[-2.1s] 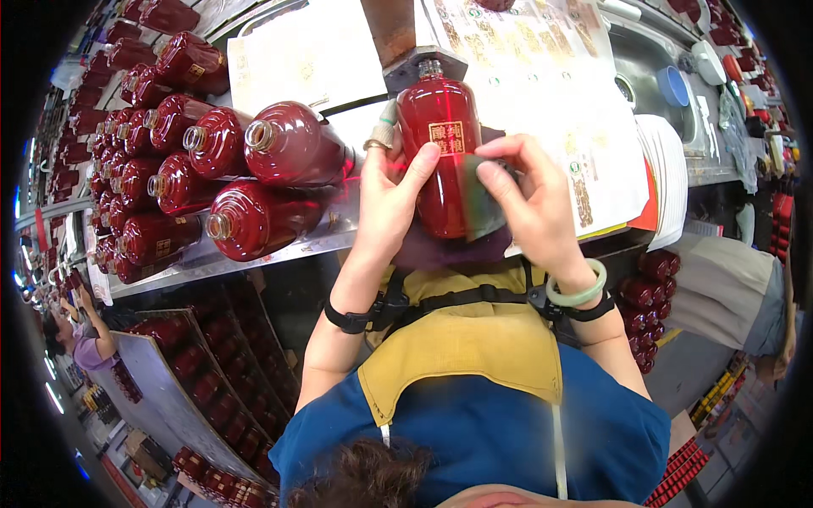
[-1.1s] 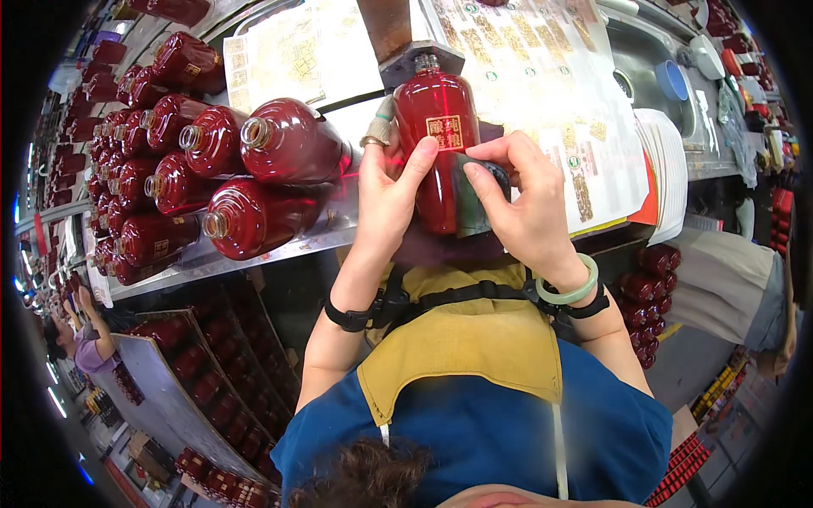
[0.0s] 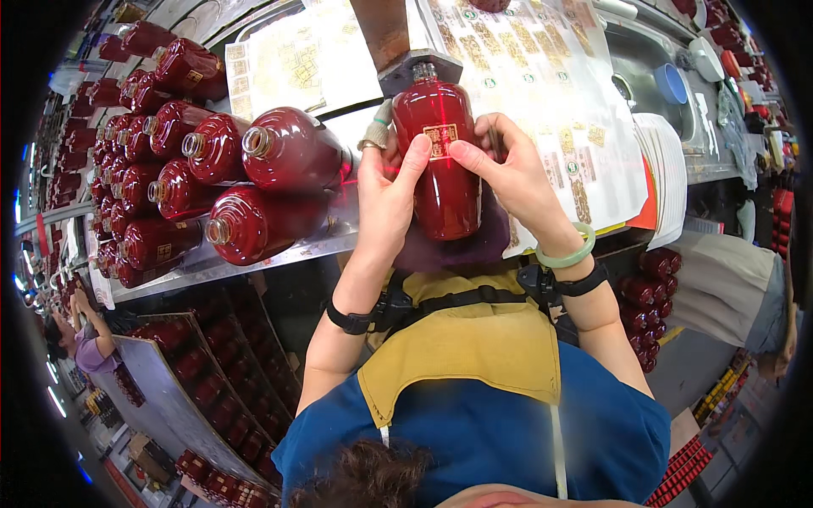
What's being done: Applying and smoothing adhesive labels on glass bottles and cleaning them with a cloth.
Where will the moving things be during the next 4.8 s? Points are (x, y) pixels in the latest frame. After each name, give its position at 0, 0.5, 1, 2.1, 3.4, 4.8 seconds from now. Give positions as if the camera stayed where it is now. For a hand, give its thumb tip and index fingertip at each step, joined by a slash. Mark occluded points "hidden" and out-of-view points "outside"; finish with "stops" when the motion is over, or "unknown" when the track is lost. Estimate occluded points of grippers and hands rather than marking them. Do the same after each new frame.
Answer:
red glass bottle: (438, 156) (439, 155) (438, 158) (441, 175) (170, 324) (174, 242)
red glass bottle: (263, 224) (263, 224) (263, 224) (263, 224) (263, 224) (286, 248)
dark green scraper card: (495, 142) (500, 140) (454, 92) (404, 129) (403, 76) (549, 123)
left hand: (424, 137)/(399, 103) (427, 139)/(400, 105) (451, 158)/(392, 113) (461, 224)/(395, 160) (195, 301)/(158, 307) (347, 243)/(270, 234)
right hand: (449, 149)/(467, 138) (465, 136)/(470, 132) (470, 112)/(440, 82) (431, 149)/(421, 133) (351, 111)/(340, 64) (502, 107)/(497, 107)

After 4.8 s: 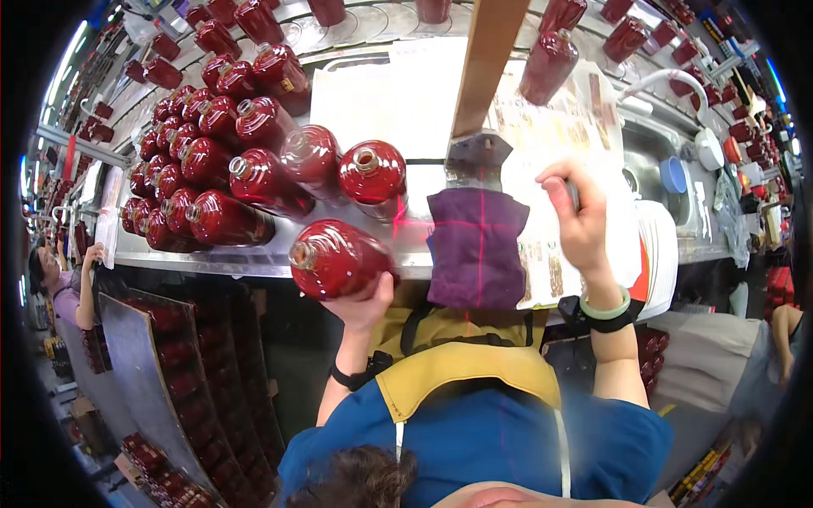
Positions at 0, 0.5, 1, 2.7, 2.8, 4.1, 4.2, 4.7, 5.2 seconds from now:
red glass bottle: (340, 260) (489, 229) (484, 212) (492, 212) (499, 209) (487, 208) stops
dark green scraper card: (572, 197) hidden hidden hidden hidden (527, 181) (527, 182) (536, 194) (531, 209)
gold two-character label with emblem: hidden hidden hidden (501, 184) (497, 187) (487, 207) stops
left hand: (386, 274)/(317, 249) (476, 221)/(471, 206) (415, 192)/(326, 180) (484, 282)/(452, 194) (478, 262)/(450, 182) (491, 222)/(456, 173) (491, 223)/(457, 174) (477, 206)/(450, 170) unknown
right hand: (541, 182)/(537, 181) (494, 231)/(494, 205) (491, 209)/(497, 187) (524, 206)/(514, 188) (513, 219)/(502, 196) (484, 182)/(494, 165) (484, 182)/(494, 165) (499, 185)/(505, 164) (494, 205)/(506, 171)

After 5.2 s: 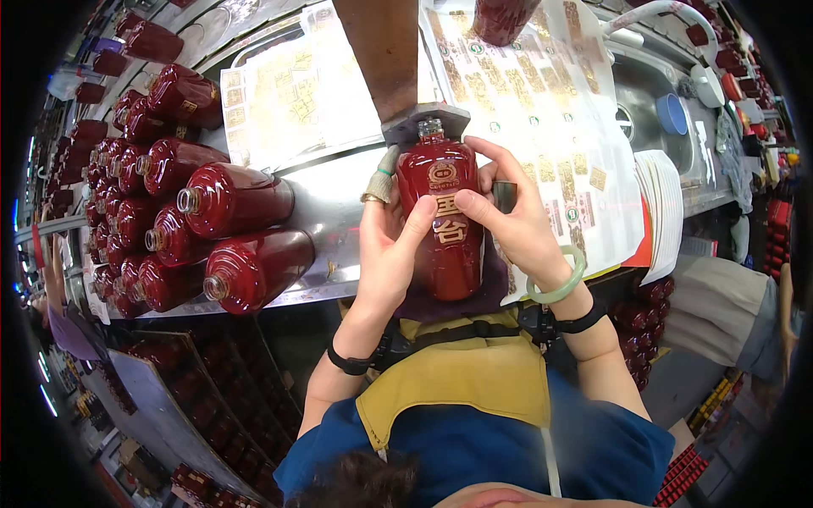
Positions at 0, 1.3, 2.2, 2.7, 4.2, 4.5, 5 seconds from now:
dark green scraper card: (504, 196) (432, 124) (506, 204) (509, 193) hidden (450, 248) (493, 185)
right hand: (454, 200)/(467, 145) (457, 133)/(426, 107) (455, 221)/(470, 153) (461, 201)/(468, 151) (463, 278)/(444, 272) (473, 260)/(452, 265) (508, 202)/(510, 190)

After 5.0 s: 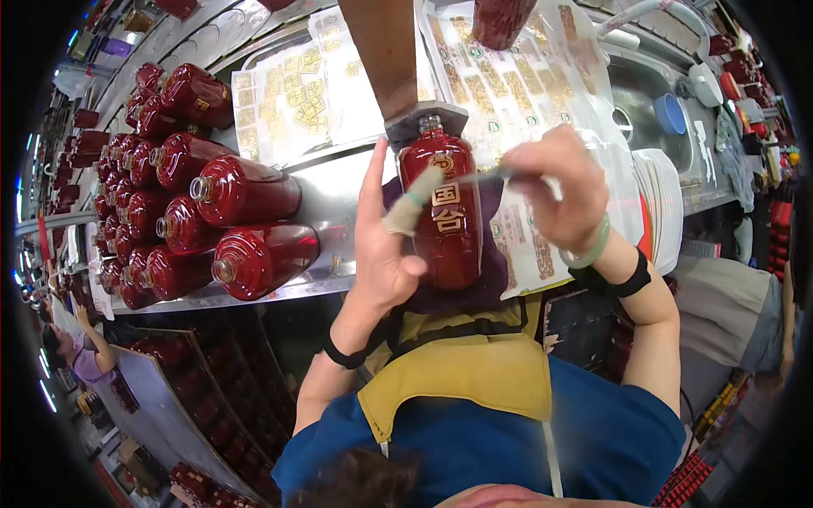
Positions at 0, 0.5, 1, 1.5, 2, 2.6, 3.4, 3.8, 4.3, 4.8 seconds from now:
dark green scraper card: (489, 175) (469, 149) (438, 239) (478, 194) (514, 154) (487, 150) (440, 200) (421, 168) (441, 292) (531, 214)
left hand: (402, 253)/(413, 161) (411, 214)/(409, 145) (315, 209)/(372, 150) (347, 203)/(389, 166) (472, 257)/(454, 173) (423, 156)/(413, 133) (341, 173)/(378, 149) (325, 199)/(377, 162) (341, 194)/(374, 163) (373, 151)/(344, 122)
right hand: (504, 192)/(505, 178) (481, 204)/(464, 191) (457, 258)/(449, 251) (469, 275)/(451, 277) (523, 141)/(523, 120) (448, 149)/(458, 137) (462, 240)/(440, 230) (450, 207)/(438, 197) (475, 277)/(456, 274) (536, 210)/(528, 190)

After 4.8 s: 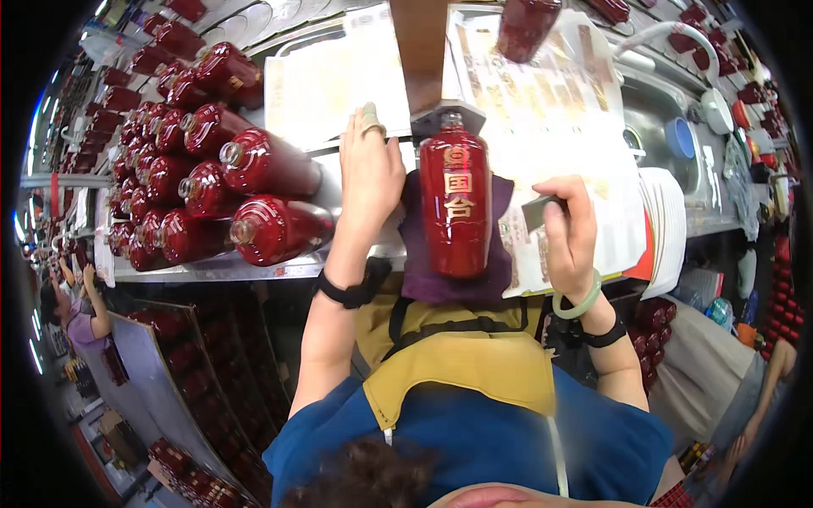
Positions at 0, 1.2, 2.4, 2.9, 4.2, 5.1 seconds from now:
dark green scraper card: (539, 212) hidden hidden (653, 168) (529, 227) (524, 226)
gold two-character label with emblem: (459, 182) (441, 180) (438, 180) (462, 177) stops
gold band label with green seal: hidden hidden (611, 141) (623, 133) (460, 230) (459, 229)
left hand: (395, 144)/(369, 115) (459, 263)/(415, 193) (461, 259)/(424, 195) (470, 274)/(411, 168) (423, 231)/(413, 206) (422, 223)/(413, 200)
right hand: (544, 209)/(538, 189) (594, 124)/(577, 103) (608, 135)/(618, 136) (620, 147)/(629, 144) (494, 232)/(505, 229) (489, 226)/(493, 224)

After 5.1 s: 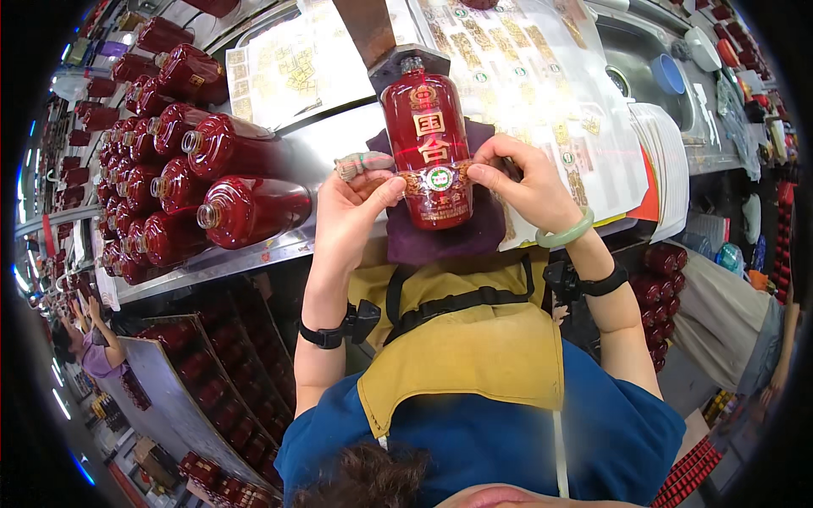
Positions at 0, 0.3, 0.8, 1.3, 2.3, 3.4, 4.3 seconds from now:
dark green scraper card: (509, 169) (508, 168) (508, 167) (510, 168) (509, 167) (521, 159) (492, 163)
right hand: (471, 174)/(476, 172) (469, 173)/(475, 171) (469, 174)/(475, 170) (470, 174)/(476, 171) (469, 174)/(476, 171) (498, 143)/(501, 127) (444, 176)/(474, 150)

